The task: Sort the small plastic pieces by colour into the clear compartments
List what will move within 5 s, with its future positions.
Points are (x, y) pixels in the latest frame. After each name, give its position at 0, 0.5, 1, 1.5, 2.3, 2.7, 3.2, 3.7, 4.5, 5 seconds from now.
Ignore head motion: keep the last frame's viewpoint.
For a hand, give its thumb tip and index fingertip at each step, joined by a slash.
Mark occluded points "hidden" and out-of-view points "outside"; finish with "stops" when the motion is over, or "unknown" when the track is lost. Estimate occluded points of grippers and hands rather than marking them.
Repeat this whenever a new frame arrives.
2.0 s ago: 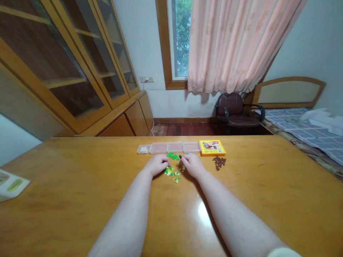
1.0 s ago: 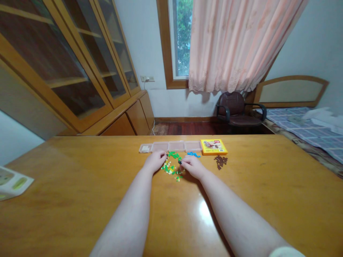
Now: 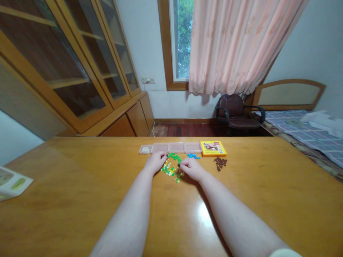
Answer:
right hand: (181, 166)/(181, 174) (178, 170)/(180, 173) (177, 175)/(177, 175) (178, 167)/(180, 170) (178, 168)/(179, 175) (179, 165)/(179, 174) unknown

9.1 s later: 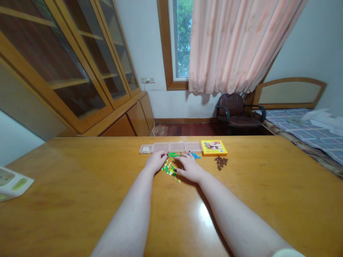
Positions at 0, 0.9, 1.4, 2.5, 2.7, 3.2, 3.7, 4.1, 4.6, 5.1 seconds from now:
right hand: (176, 170)/(174, 160) (181, 170)/(175, 166) (180, 169)/(175, 169) (180, 170)/(174, 172) (181, 165)/(176, 164) (180, 173)/(175, 176) (179, 168)/(179, 174) (178, 164)/(176, 165) (180, 172)/(172, 172) (179, 170)/(179, 179)

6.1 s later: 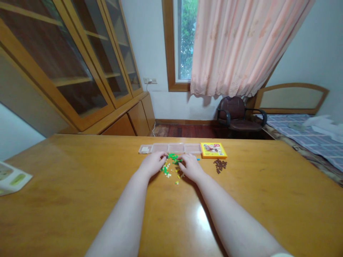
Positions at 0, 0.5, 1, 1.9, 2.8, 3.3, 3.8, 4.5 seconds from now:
small mixed yellow and white plastic pieces: (169, 172) (169, 172) (169, 172) (169, 172) (169, 172) (175, 175) (181, 180) (178, 181)
left hand: (167, 158)/(169, 160) (172, 202)/(174, 185) (172, 175)/(175, 168) (172, 176)/(175, 169) (167, 174)/(167, 167) (172, 175)/(170, 162) (183, 187)/(182, 170) (167, 181)/(174, 182)
right hand: (179, 164)/(177, 161) (179, 160)/(179, 164) (180, 161)/(180, 167) (185, 155)/(183, 163) (180, 161)/(183, 168) (182, 157)/(183, 165) (184, 156)/(184, 164) (179, 163)/(180, 171)

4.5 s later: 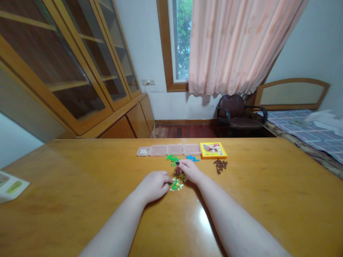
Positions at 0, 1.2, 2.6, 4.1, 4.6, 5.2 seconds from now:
left hand: (166, 184)/(174, 185) (163, 177)/(168, 168) (166, 184)/(173, 180) (167, 190)/(173, 193) (170, 191)/(179, 192) (166, 194)/(179, 191)

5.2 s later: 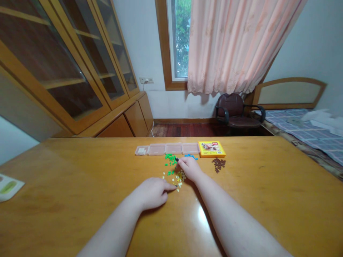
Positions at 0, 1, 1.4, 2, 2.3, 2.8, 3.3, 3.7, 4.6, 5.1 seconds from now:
left hand: (164, 193)/(177, 190) (159, 184)/(166, 174) (160, 184)/(167, 177) (162, 176)/(169, 168) (162, 173)/(167, 170) (163, 174)/(169, 168) (170, 174)/(170, 162) (171, 171)/(170, 157) (172, 171)/(171, 158) (169, 171)/(172, 171)
right hand: (177, 161)/(177, 170) (174, 169)/(175, 177) (173, 171)/(172, 177) (174, 165)/(175, 173) (172, 169)/(172, 176) (176, 160)/(177, 167) (175, 163)/(177, 169) (178, 158)/(179, 165) (178, 158)/(179, 166) (175, 162)/(178, 170)

